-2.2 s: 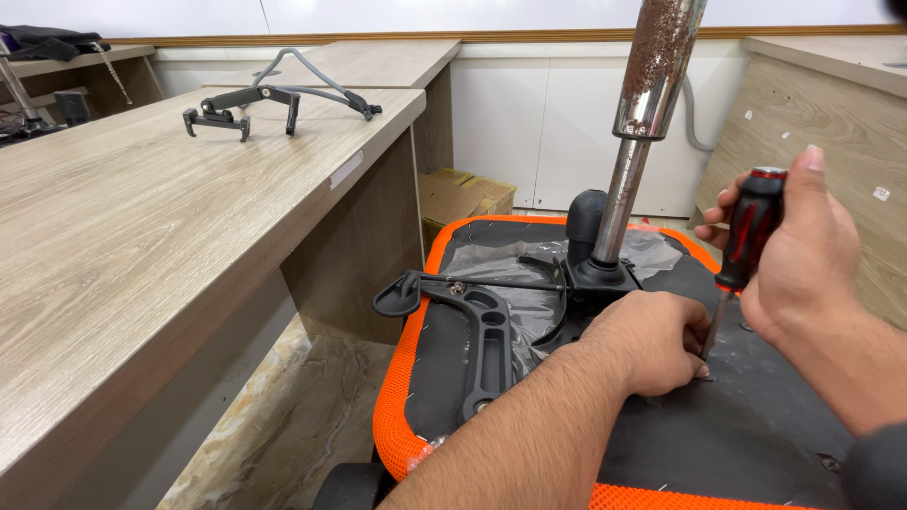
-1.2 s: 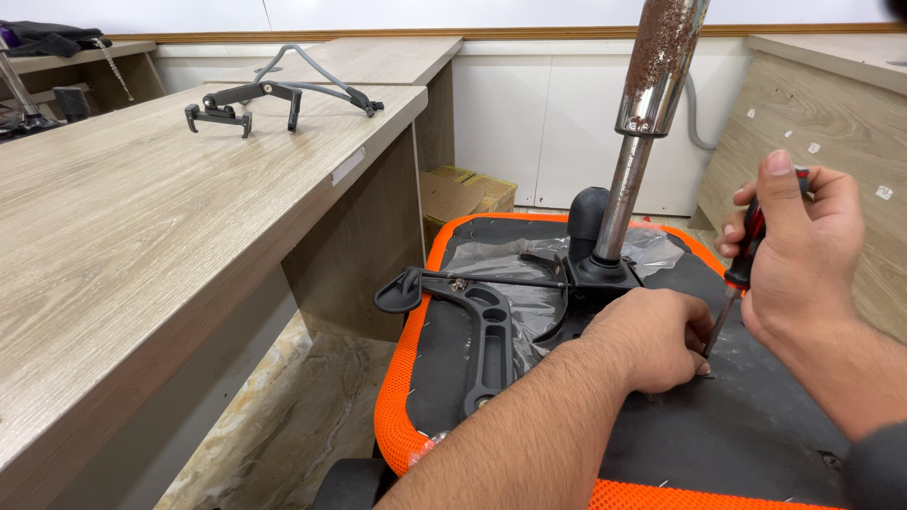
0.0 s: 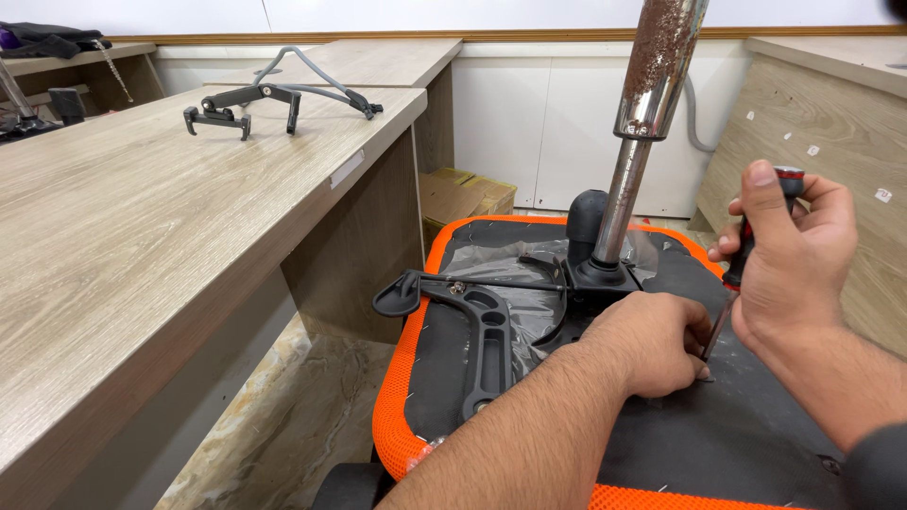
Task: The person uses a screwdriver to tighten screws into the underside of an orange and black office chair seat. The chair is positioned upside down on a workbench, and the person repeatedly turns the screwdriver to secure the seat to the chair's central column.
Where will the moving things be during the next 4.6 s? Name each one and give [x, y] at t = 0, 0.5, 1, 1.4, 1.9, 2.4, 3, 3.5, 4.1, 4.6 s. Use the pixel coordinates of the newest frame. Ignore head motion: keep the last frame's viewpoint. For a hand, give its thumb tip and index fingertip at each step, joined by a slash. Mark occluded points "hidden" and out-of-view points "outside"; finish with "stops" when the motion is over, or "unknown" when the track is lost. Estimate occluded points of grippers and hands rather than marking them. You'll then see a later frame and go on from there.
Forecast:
left hand: [702, 381]/[702, 347] [701, 380]/[699, 348] [701, 381]/[701, 349] [702, 382]/[701, 346] [702, 381]/[700, 346] [704, 381]/[700, 350] [705, 381]/[700, 351] [725, 358]/[704, 341] stops
right hand: [768, 163]/[776, 181] [804, 163]/[749, 187] [805, 158]/[737, 185] [811, 151]/[752, 181] [827, 154]/[756, 186] [758, 170]/[761, 178] [743, 176]/[732, 177] [743, 175]/[765, 170] [766, 232]/[719, 234] [722, 257]/[716, 257]

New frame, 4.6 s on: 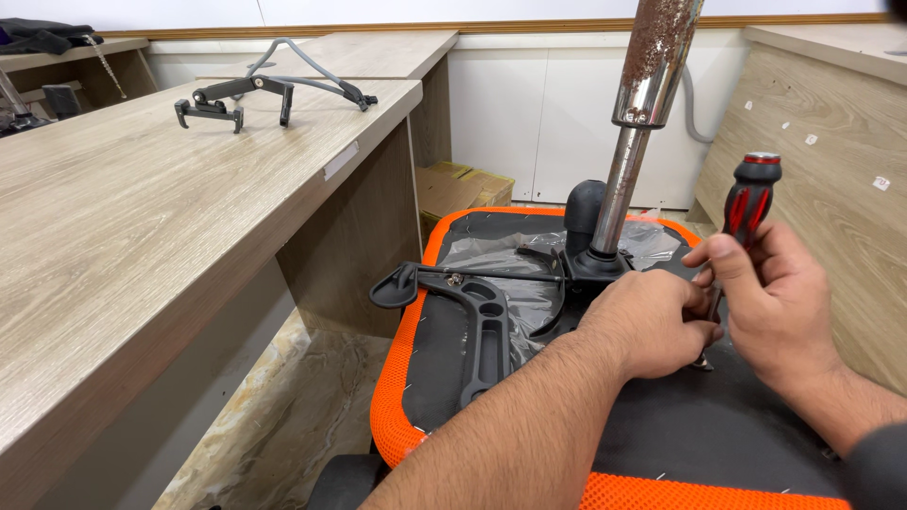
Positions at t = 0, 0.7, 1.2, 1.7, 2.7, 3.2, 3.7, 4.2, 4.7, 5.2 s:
red and black screwdriver: [734, 241] [718, 246] [716, 244] [719, 238] [715, 227] [722, 220] [717, 214] [718, 219] [732, 225] [718, 230]
left hand: [719, 339]/[708, 329] [718, 338]/[704, 336] [704, 360]/[698, 336] [708, 366]/[697, 336] [714, 362]/[695, 327] [711, 358]/[695, 324] [707, 353]/[695, 323] [705, 352]/[697, 324] [704, 356]/[700, 324] [712, 353]/[694, 326]
right hand: [720, 242]/[714, 243] [724, 248]/[700, 243] [720, 244]/[705, 249] [735, 237]/[720, 233] [713, 231]/[700, 226] [709, 225]/[707, 219] [715, 216]/[696, 220] [722, 220]/[690, 223] [715, 233]/[708, 230] [702, 249]/[694, 245]

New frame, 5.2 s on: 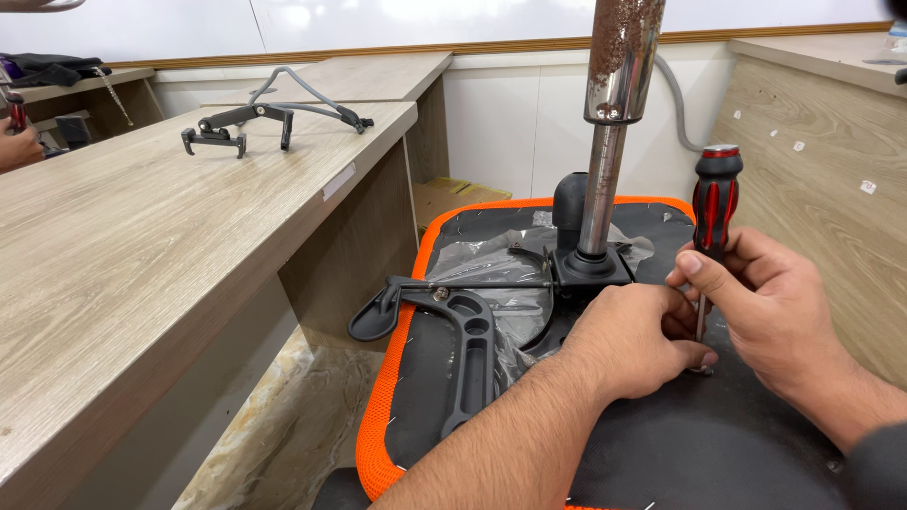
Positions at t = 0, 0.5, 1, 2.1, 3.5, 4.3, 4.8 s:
red and black screwdriver: [710, 244] [702, 238] [701, 235] [691, 237] [699, 235] [718, 234] [720, 241]
left hand: [709, 367]/[691, 339] [712, 362]/[690, 336] [712, 370]/[686, 338] [723, 352]/[705, 339] [715, 364]/[700, 336] stops
right hand: [694, 262]/[687, 259] [709, 238]/[678, 249] [696, 245]/[682, 251] [705, 150]/[663, 199] [700, 140]/[683, 202] [676, 155]/[698, 177] [675, 170]/[728, 209]

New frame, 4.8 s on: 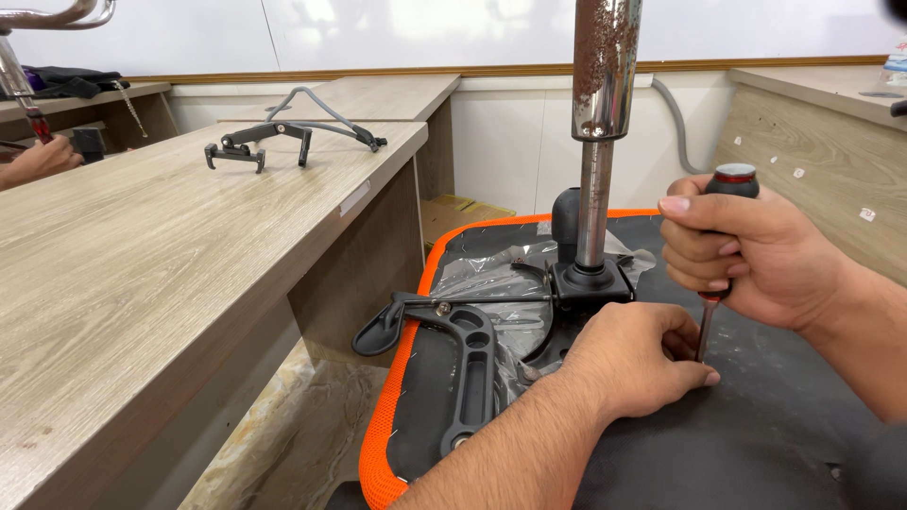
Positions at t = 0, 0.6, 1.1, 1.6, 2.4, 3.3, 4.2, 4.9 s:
right hand: [673, 196]/[725, 235] [714, 163]/[740, 216] [705, 163]/[707, 180] [773, 168]/[721, 200] [709, 214]/[699, 215] [703, 220]/[697, 223] [725, 154]/[680, 206] [673, 156]/[697, 199]

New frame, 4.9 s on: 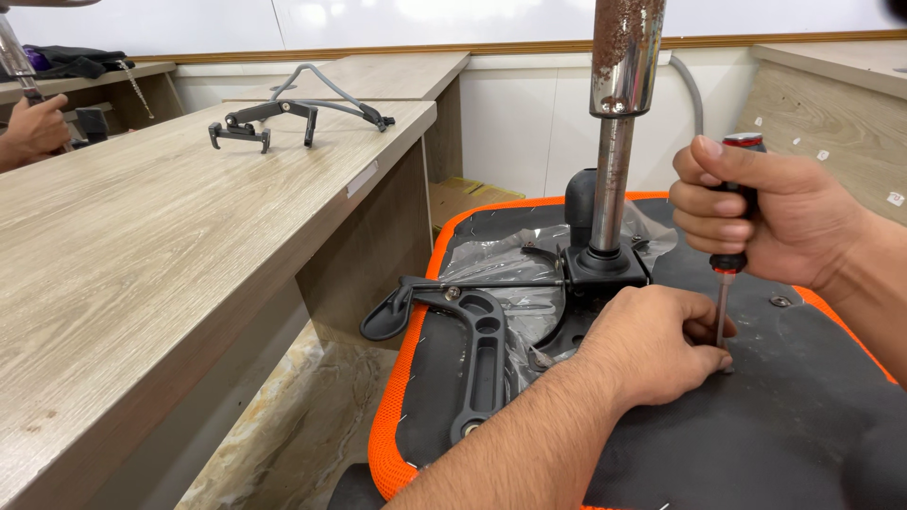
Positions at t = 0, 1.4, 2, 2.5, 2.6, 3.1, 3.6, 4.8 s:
right hand: [694, 131]/[718, 177] [701, 150]/[701, 179] [680, 158]/[732, 194] [672, 142]/[711, 185] [668, 159]/[711, 200] [691, 155]/[733, 200] [706, 167]/[721, 201] [688, 159]/[738, 197]

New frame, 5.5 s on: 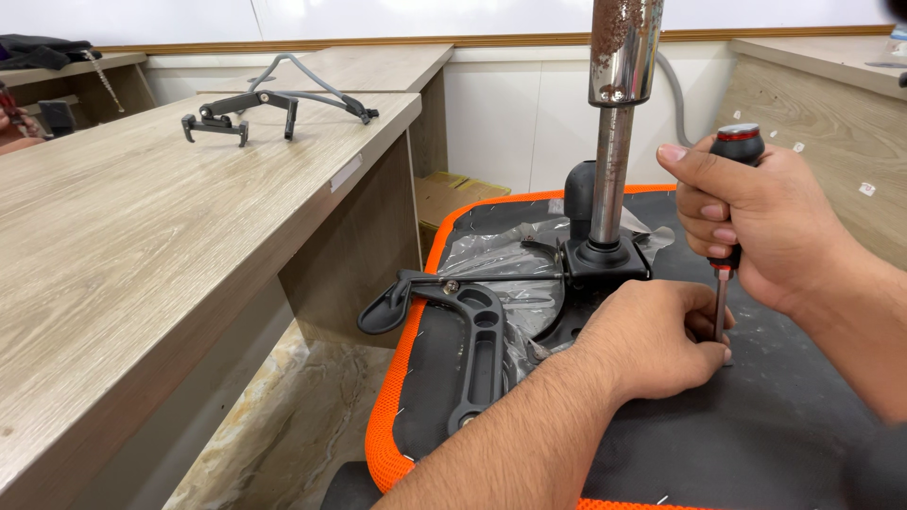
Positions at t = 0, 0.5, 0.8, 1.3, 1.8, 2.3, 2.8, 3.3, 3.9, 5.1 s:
red and black screwdriver: [727, 234] [749, 241] [751, 239] [750, 244] [750, 239] [750, 240] [761, 242] [766, 237] [782, 244] [752, 247]
right hand: [669, 153]/[719, 194] [695, 145]/[734, 186] [724, 137]/[715, 171] [700, 143]/[746, 178] [702, 133]/[725, 171] [702, 130]/[751, 172] [738, 118]/[741, 159] [736, 97]/[767, 156] [775, 117]/[801, 165] [711, 139]/[768, 204]

